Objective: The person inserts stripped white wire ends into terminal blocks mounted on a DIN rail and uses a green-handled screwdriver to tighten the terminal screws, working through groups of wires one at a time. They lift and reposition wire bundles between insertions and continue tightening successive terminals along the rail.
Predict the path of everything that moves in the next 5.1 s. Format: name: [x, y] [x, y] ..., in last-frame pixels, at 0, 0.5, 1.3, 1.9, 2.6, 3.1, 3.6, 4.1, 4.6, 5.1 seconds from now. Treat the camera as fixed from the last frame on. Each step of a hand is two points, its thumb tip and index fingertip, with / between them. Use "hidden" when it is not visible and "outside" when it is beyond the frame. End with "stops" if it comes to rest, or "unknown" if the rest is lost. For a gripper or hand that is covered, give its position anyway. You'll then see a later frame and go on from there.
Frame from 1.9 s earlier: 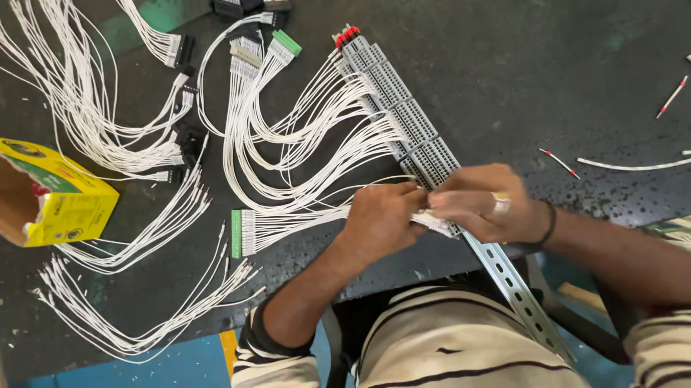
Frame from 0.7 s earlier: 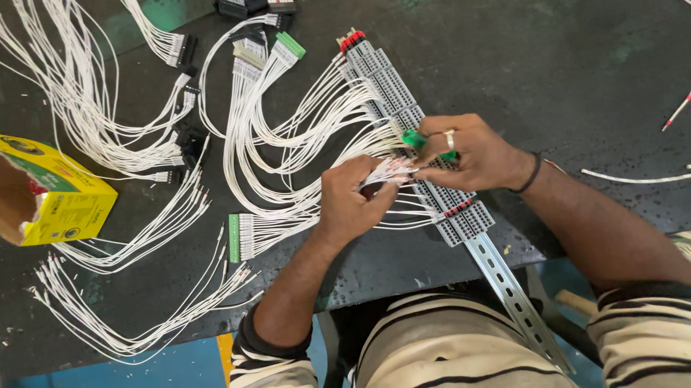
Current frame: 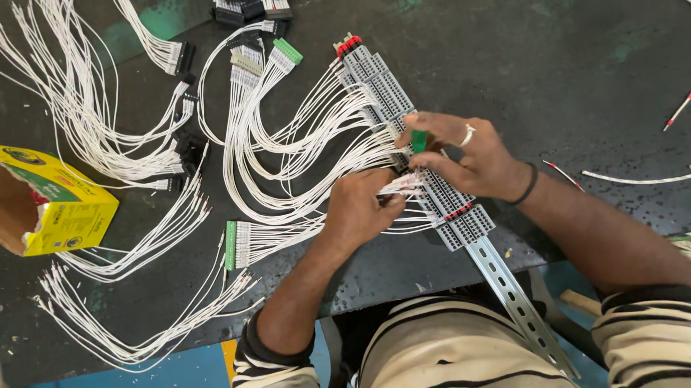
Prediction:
green-handled screwdriver: [418, 144] [414, 177] [425, 146] [435, 125] [424, 178] [418, 148] [420, 152] [421, 122] [411, 130] [402, 178]
left hand: [401, 196]/[395, 186] [405, 190]/[408, 176] [395, 182]/[392, 168] [406, 218]/[405, 199] [411, 205]/[409, 190] [386, 179]/[391, 167] [390, 183]/[389, 168] [395, 185]/[387, 175] [399, 181]/[393, 168] [401, 178]/[395, 172]
right hand: [420, 161]/[410, 118] [415, 184]/[414, 165] [419, 175]/[419, 161] [433, 152]/[422, 114] [422, 186]/[423, 171] [420, 164]/[411, 159] [416, 174]/[412, 158] [421, 137]/[422, 83] [414, 146]/[404, 101] [417, 173]/[413, 164]

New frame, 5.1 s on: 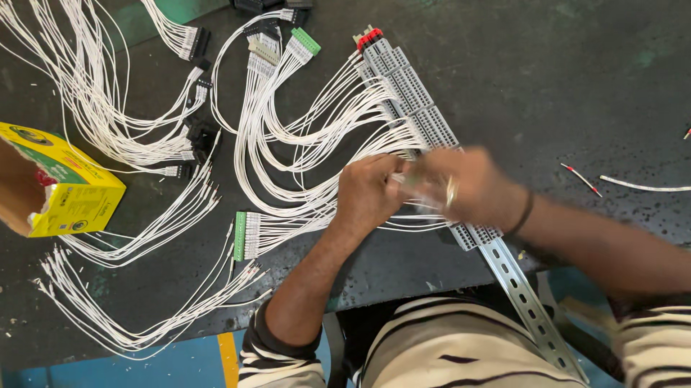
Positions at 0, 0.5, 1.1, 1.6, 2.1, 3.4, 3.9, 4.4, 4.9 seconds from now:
green-handled screwdriver: [415, 175] [535, 88] [434, 158] [440, 149] [458, 104] hidden [513, 118] [440, 149] [445, 143]
left hand: [412, 175]/[405, 168] [409, 173]/[408, 160] [415, 179]/[407, 165] [402, 188]/[409, 171] [403, 201]/[400, 189] [407, 198]/[409, 173] [410, 185]/[411, 172] [406, 182]/[403, 172] [401, 178]/[402, 163]
right hand: [429, 170]/[427, 161] [476, 120]/[484, 100] [454, 202]/[446, 181] [431, 181]/[426, 168] [451, 133]/[440, 103] [422, 186]/[408, 174] [469, 145]/[471, 133] [437, 179]/[434, 166] [430, 173]/[430, 160]

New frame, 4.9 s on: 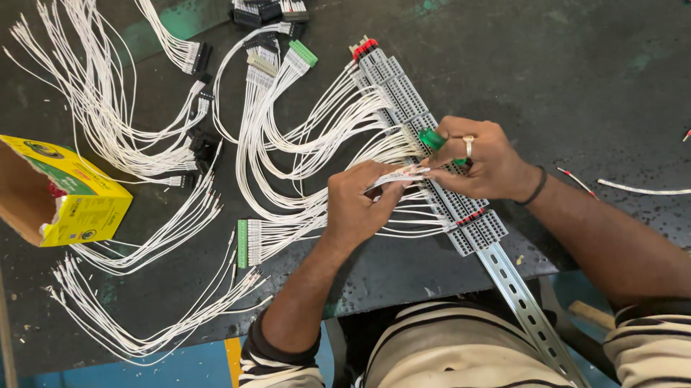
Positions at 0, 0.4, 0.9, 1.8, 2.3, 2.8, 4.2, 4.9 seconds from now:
green-handled screwdriver: [444, 148] [442, 145] [424, 176] [449, 171] [440, 177] [452, 191] [443, 160] [431, 136]
left hand: [400, 183]/[401, 168] [415, 225]/[415, 210] [418, 219]/[417, 205] [416, 221]/[412, 209] [421, 222]/[420, 207] [427, 220]/[424, 204] [409, 193]/[406, 179] [406, 196]/[404, 181]
right hand: [429, 177]/[429, 165] [442, 166]/[432, 120] [426, 202]/[414, 184] [443, 190]/[445, 154] [440, 191]/[439, 155] [440, 205]/[445, 194] [432, 191]/[431, 174] [434, 152]/[431, 104]

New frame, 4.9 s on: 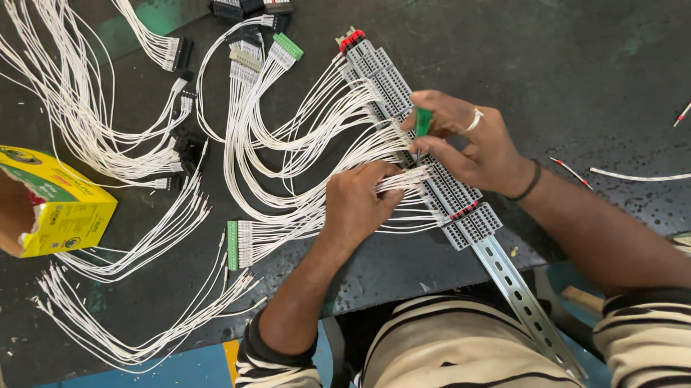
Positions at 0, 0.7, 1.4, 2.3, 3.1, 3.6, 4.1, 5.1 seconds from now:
green-handled screwdriver: [422, 127] [416, 144] [418, 174] [428, 164] [444, 118] [423, 169] [424, 164] [425, 155]
left hand: [399, 190]/[396, 174] [401, 190]/[400, 177] [404, 192]/[405, 175] [384, 165]/[380, 156] [411, 219]/[415, 202] [412, 228]/[412, 215] [414, 224]/[416, 205] [398, 183]/[396, 175]
right hand: [425, 144]/[421, 95] [419, 163]/[408, 121] [421, 177]/[412, 160] [423, 188]/[423, 180] [445, 146]/[425, 128] [422, 191]/[406, 151] [428, 208]/[424, 194] [426, 174]/[418, 169]

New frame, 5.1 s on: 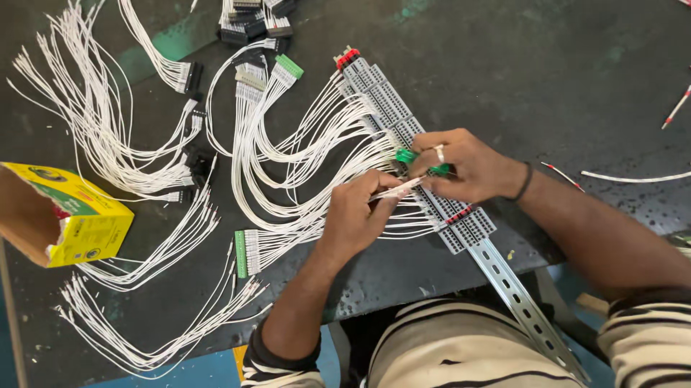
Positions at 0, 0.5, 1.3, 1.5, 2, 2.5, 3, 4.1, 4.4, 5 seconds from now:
green-handled screwdriver: [424, 163] [434, 158] [420, 185] [418, 188] [419, 190] [416, 189] [430, 206] [435, 164] [433, 169] [420, 195]
left hand: [399, 190]/[396, 182] [401, 188]/[399, 177] [415, 240]/[416, 226] [412, 239]/[418, 222] [410, 239]/[410, 226] [414, 233]/[416, 212] [423, 228]/[419, 211] [401, 196]/[400, 186] [410, 214]/[408, 200] [416, 233]/[417, 216]
right hand: [425, 181]/[417, 176] [423, 186]/[419, 174] [420, 201]/[404, 164] [417, 205]/[401, 171] [420, 208]/[403, 174] [425, 211]/[407, 181] [437, 216]/[435, 197] [427, 195]/[426, 181] [432, 198]/[420, 183] [422, 214]/[406, 188]

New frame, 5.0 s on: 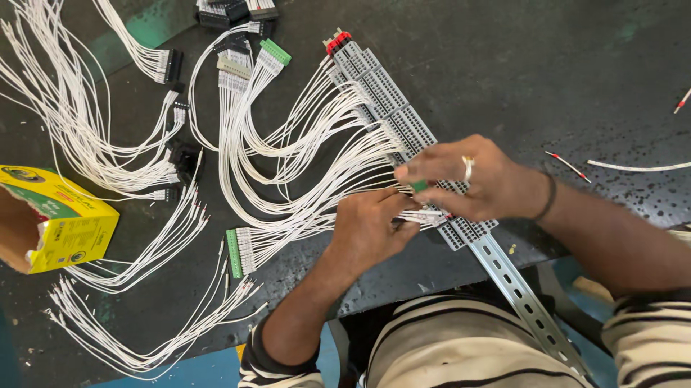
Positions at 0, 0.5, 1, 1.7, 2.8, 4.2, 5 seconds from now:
green-handled screwdriver: [419, 186] [444, 197] [424, 146] [424, 127] [424, 143] [426, 186] [420, 129]
left hand: [414, 224]/[416, 207] [412, 213]/[418, 202] [393, 180]/[388, 174] [401, 191]/[397, 181] [401, 199]/[395, 189] [414, 208]/[412, 191] [381, 175]/[385, 162]
right hand: [420, 206]/[404, 179] [449, 195]/[447, 181] [427, 174]/[419, 165] [424, 155]/[407, 142] [420, 162]/[414, 108] [417, 201]/[421, 179] [419, 144]/[409, 141]

